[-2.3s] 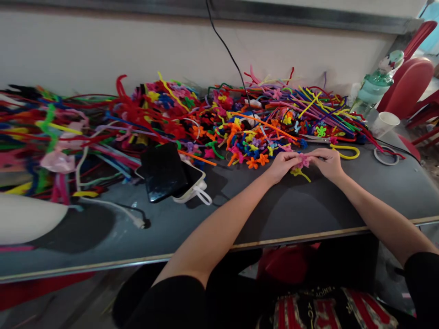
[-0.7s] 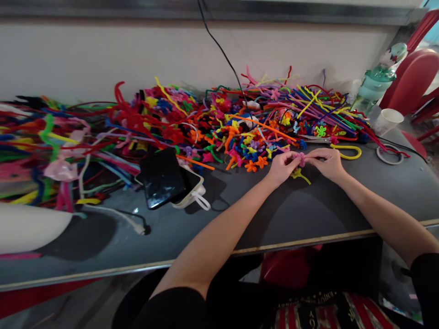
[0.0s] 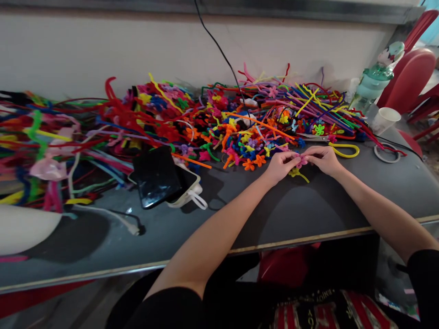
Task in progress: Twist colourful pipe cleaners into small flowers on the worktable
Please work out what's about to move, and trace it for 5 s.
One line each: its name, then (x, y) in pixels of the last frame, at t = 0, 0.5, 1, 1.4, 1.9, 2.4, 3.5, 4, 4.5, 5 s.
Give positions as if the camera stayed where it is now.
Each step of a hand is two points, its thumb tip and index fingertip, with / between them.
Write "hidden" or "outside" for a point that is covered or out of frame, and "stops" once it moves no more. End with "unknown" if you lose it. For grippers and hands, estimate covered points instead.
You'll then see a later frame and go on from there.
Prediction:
pink pipe cleaner flower: (302, 160) (298, 160) (302, 151) (298, 151) (298, 159) (298, 162) (300, 161) (300, 152) (302, 160) (302, 164)
left hand: (304, 157)/(301, 163) (303, 158)/(301, 163) (300, 153)/(300, 153) (299, 149)/(299, 150) (302, 153)/(299, 163) (304, 156)/(300, 164) (304, 157)/(302, 166) (301, 153)/(299, 148) (303, 157)/(302, 162) (306, 162)/(303, 168)
right hand: (301, 158)/(299, 156) (300, 156)/(299, 157) (307, 148)/(303, 148) (302, 152)/(300, 151) (301, 156)/(299, 154) (302, 155)/(300, 158) (301, 158)/(299, 157) (303, 152)/(301, 153) (301, 156)/(299, 154) (298, 158)/(298, 161)

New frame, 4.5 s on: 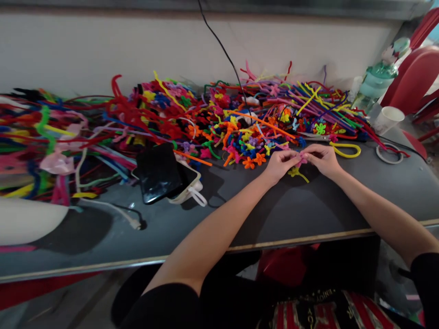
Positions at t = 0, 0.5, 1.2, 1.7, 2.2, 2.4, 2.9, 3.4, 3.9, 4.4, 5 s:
left hand: (304, 156)/(303, 161) (307, 162)/(303, 167) (296, 149)/(297, 150) (298, 151)/(299, 150) (299, 152)/(299, 148) (300, 153)/(300, 152) (300, 150)/(299, 155) (300, 153)/(302, 154) (303, 156)/(302, 157) (301, 154)/(300, 158) (301, 153)/(298, 159)
right hand: (302, 155)/(300, 153) (299, 157)/(299, 160) (299, 155)/(297, 154) (302, 152)/(300, 152) (301, 154)/(300, 153) (302, 154)/(304, 145) (304, 151)/(301, 150) (302, 153)/(303, 146) (301, 153)/(306, 146) (300, 154)/(303, 146) (299, 153)/(299, 155)

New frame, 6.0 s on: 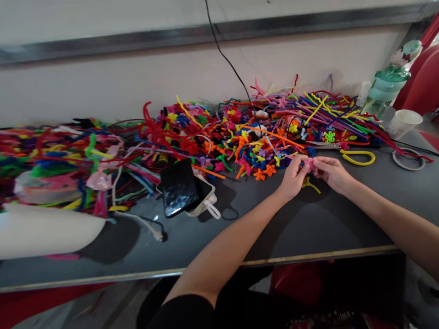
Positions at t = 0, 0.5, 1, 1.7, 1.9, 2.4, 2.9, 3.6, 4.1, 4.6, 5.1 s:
pink pipe cleaner flower: (311, 165) (309, 161) (309, 161) (309, 159) (311, 159) (311, 161) (309, 162) (309, 165) (316, 172) (318, 176) (309, 163)
left hand: (311, 162)/(309, 165) (310, 159)/(308, 162) (309, 158)/(308, 162) (311, 162)/(306, 161) (312, 162)/(309, 157) (313, 162)/(311, 160) (311, 162)/(308, 162) (312, 164)/(309, 164) (320, 173)/(318, 172) (324, 178)/(320, 181) (315, 167)/(311, 162)
right hand: (312, 161)/(311, 164) (314, 159)/(310, 160) (313, 162)/(308, 159) (314, 162)/(309, 157) (314, 162)/(310, 155) (315, 159)/(311, 152) (313, 163)/(309, 159) (312, 163)/(310, 165) (319, 172)/(313, 163) (316, 180)/(308, 170) (313, 163)/(309, 160)

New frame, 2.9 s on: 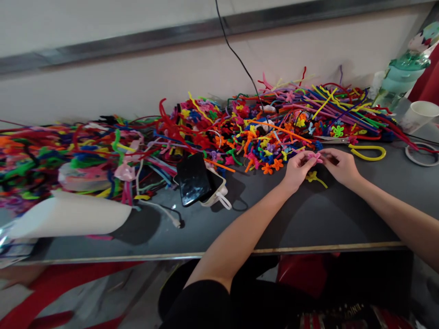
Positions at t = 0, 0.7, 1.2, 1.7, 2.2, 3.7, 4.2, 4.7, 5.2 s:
pink pipe cleaner flower: (316, 157) (317, 160) (324, 167) (325, 171) (317, 159) stops
left hand: (318, 157)/(316, 158) (319, 159)/(316, 159) (327, 168)/(325, 167) (331, 173)/(327, 176) (322, 162)/(318, 157) (315, 156)/(317, 155) (317, 160)/(318, 158) stops
right hand: (320, 158)/(316, 154) (320, 158)/(317, 160) (327, 167)/(320, 158) (323, 175)/(315, 165) (320, 158)/(317, 155) (320, 157)/(319, 157) (318, 159)/(319, 159) stops

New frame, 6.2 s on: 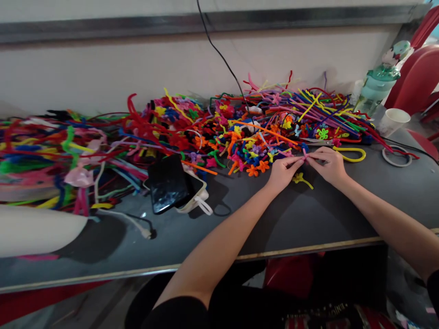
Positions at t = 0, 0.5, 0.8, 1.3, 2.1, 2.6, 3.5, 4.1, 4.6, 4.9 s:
left hand: (304, 160)/(306, 158) (303, 159)/(304, 157) (304, 161)/(306, 156) (306, 161)/(305, 162) (305, 163)/(306, 163) (300, 159)/(302, 153) (304, 160)/(303, 160) (303, 162)/(302, 167) (303, 157)/(301, 161) (299, 155)/(299, 157)
right hand: (308, 157)/(304, 157) (304, 159)/(303, 150) (306, 158)/(307, 160) (302, 162)/(305, 164) (303, 163)/(307, 166) (305, 159)/(303, 158) (304, 161)/(303, 160) (305, 165)/(302, 165) (304, 158)/(302, 156) (305, 157)/(304, 158)

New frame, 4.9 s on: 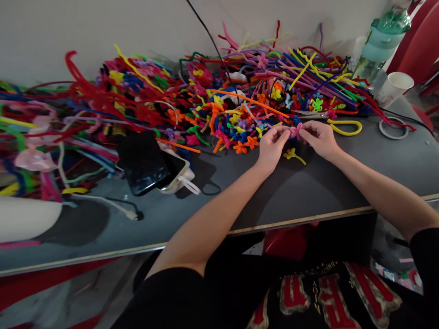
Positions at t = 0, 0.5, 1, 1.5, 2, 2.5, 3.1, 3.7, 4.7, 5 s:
pink pipe cleaner flower: (296, 132) (297, 129) (297, 135) (297, 131) (295, 134) (297, 135) (299, 140) (301, 133) (297, 137) (298, 139)
left hand: (291, 129)/(291, 131) (292, 128)/(291, 136) (295, 131)/(292, 137) (294, 131)/(294, 128) (294, 131)/(295, 133) (296, 134)/(296, 134) (298, 140)/(294, 143) (298, 135)/(296, 138) (297, 136)/(296, 142) (300, 138)/(297, 146)
right hand: (297, 131)/(296, 133) (303, 123)/(295, 128) (296, 133)/(295, 135) (296, 133)/(295, 131) (294, 134)/(296, 133) (294, 134)/(296, 134) (293, 143)/(296, 142) (294, 137)/(298, 137) (294, 139)/(296, 140) (295, 141)/(298, 142)

